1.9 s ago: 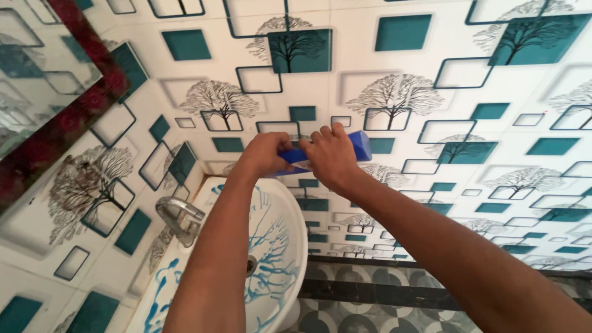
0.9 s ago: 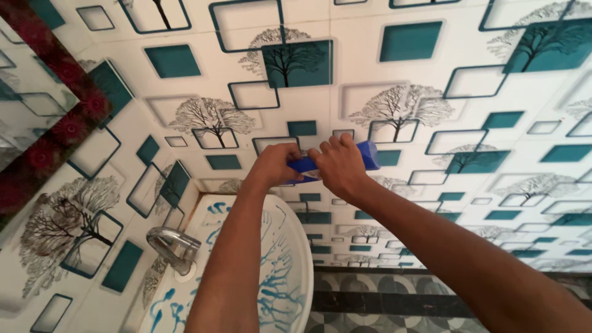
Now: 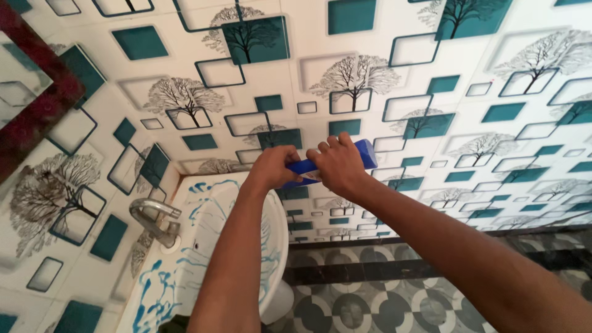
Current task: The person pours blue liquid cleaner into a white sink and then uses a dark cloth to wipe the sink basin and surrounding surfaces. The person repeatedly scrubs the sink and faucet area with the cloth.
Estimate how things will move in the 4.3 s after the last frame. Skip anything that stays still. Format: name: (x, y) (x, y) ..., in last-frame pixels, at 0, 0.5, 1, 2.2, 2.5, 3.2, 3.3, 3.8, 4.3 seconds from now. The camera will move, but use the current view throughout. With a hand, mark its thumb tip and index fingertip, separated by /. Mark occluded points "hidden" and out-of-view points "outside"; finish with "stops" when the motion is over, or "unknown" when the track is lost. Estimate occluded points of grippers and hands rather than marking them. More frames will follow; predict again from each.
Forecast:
blue cleaner bottle: (326, 164) (328, 186) (334, 201) (293, 240) (275, 249) (265, 240) (270, 234) (294, 194) (294, 175)
left hand: (298, 182)/(294, 164) (304, 203)/(301, 184) (311, 219)/(308, 201) (281, 262)/(273, 246) (263, 271)/(255, 255) (253, 263)/(244, 247) (256, 255)/(250, 239) (281, 213)/(273, 199) (280, 185)/(276, 171)
right hand: (319, 173)/(315, 156) (324, 196)/(319, 178) (334, 212)/(326, 194) (303, 249)/(288, 232) (286, 255)/(269, 239) (275, 244)/(261, 231) (279, 239)/(265, 225) (303, 201)/(290, 185) (304, 183)/(297, 163)

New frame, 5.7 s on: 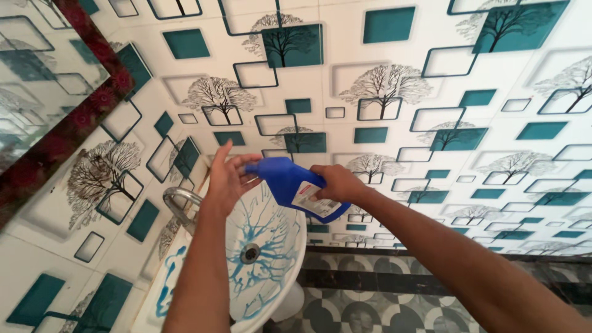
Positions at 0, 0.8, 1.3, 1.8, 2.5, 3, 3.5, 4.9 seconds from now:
blue cleaner bottle: (302, 189) (300, 183) (352, 188) (374, 208) (349, 231) (352, 253) (361, 263) (333, 277)
left hand: (228, 144)/(258, 158) (286, 189)/(276, 168) (339, 189)/(333, 169) (364, 215)/(360, 191) (340, 241)/(340, 219) (344, 263)/(347, 242) (360, 270)/(362, 252) (293, 265)/(292, 251)
right hand: (314, 201)/(313, 178) (310, 196)/(309, 179) (356, 201)/(363, 188) (378, 222)/(388, 211) (356, 247)/(364, 239) (360, 266)/(366, 257) (366, 278)/(371, 268) (294, 289)/(294, 260)

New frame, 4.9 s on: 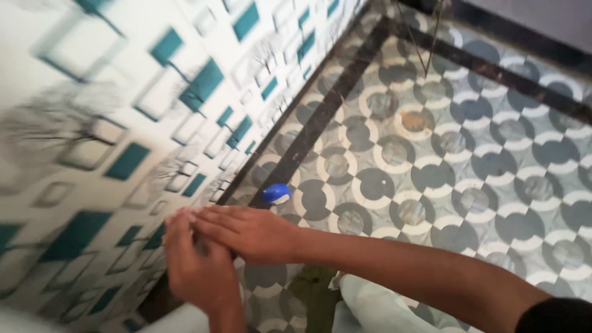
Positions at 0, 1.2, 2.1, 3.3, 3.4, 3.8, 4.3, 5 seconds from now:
dark green wiping cloth: hidden (99, 329) (130, 318) outside outside (110, 322) (102, 323) (110, 321)
left hand: (201, 224)/(186, 212) outside (174, 321)/(144, 327) outside outside outside/(129, 331) (134, 332)/(111, 330) outside
right hand: (226, 243)/(197, 219) outside (188, 308)/(148, 319) (136, 319)/outside (136, 319)/outside (148, 309)/(128, 326) (139, 311)/(112, 329) (155, 311)/(126, 325)

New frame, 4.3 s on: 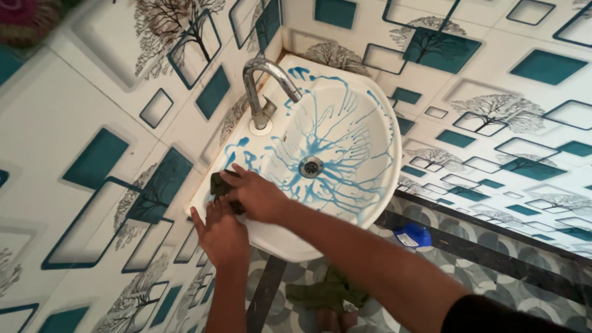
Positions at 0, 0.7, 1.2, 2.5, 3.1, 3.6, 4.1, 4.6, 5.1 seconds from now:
dark green wiping cloth: (225, 188) (229, 193) (230, 191) (234, 186) (240, 182) (237, 193) (246, 183) (243, 183) (234, 194)
left hand: (229, 216)/(222, 198) (232, 239)/(218, 204) (240, 220)/(218, 194) (241, 212)/(224, 186) (236, 208)/(229, 177) (235, 219)/(221, 198) (246, 209)/(239, 183) (236, 207)/(231, 187) (232, 219)/(226, 202)
right hand: (245, 209)/(226, 199) (244, 220)/(221, 204) (244, 221)/(220, 197) (246, 219)/(227, 192) (252, 216)/(233, 206) (236, 227)/(222, 215) (253, 212)/(236, 197) (247, 214)/(231, 201) (235, 230)/(225, 211)

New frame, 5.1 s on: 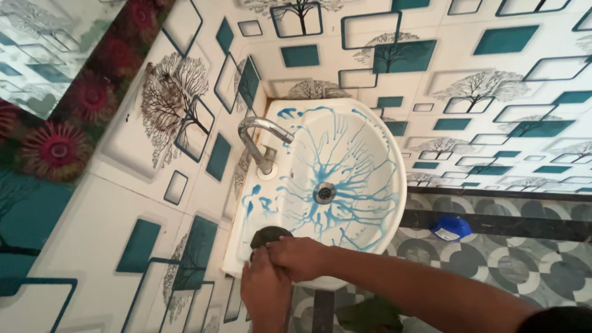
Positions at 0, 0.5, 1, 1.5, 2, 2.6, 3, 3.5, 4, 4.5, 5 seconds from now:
dark green wiping cloth: (270, 239) (279, 236) (284, 236) (277, 226) (283, 231) (283, 229) (281, 227) (290, 241) (289, 237) (278, 225) (279, 231)
left hand: (276, 263)/(266, 249) (285, 263)/(269, 242) (290, 266)/(273, 242) (275, 257)/(260, 228) (285, 259)/(265, 234) (285, 253)/(263, 235) (275, 255)/(263, 234) (297, 267)/(282, 251) (288, 264)/(274, 246) (277, 252)/(263, 234) (274, 262)/(262, 242)
right hand: (281, 273)/(267, 258) (297, 273)/(273, 255) (301, 277)/(277, 253) (289, 258)/(268, 244) (303, 260)/(273, 250) (299, 255)/(270, 247) (298, 252)/(271, 245) (316, 266)/(291, 261) (312, 260)/(282, 254) (297, 246)/(276, 246) (295, 262)/(266, 248)

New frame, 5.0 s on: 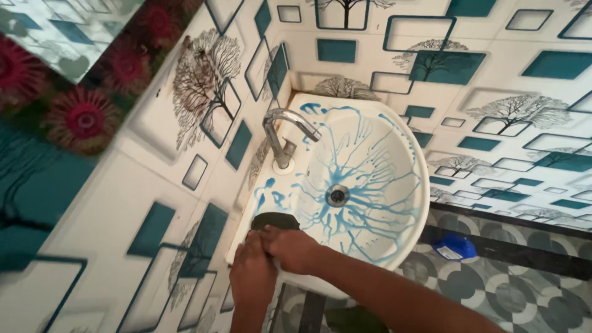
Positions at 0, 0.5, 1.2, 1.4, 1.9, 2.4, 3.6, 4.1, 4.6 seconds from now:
dark green wiping cloth: (275, 224) (293, 243) (277, 230) (273, 228) (274, 229) (280, 225) (284, 230) (281, 229) (280, 224)
left hand: (265, 254)/(256, 233) (297, 273)/(287, 255) (272, 262)/(258, 241) (268, 258)/(253, 237) (268, 261)/(254, 237) (278, 254)/(263, 233) (286, 266)/(270, 241) (291, 266)/(268, 239) (283, 258)/(266, 234)
right hand: (287, 257)/(259, 239) (311, 279)/(292, 261) (291, 261)/(259, 252) (286, 258)/(258, 249) (279, 261)/(256, 244) (282, 262)/(264, 236) (296, 279)/(275, 244) (294, 271)/(272, 243) (294, 263)/(270, 237)

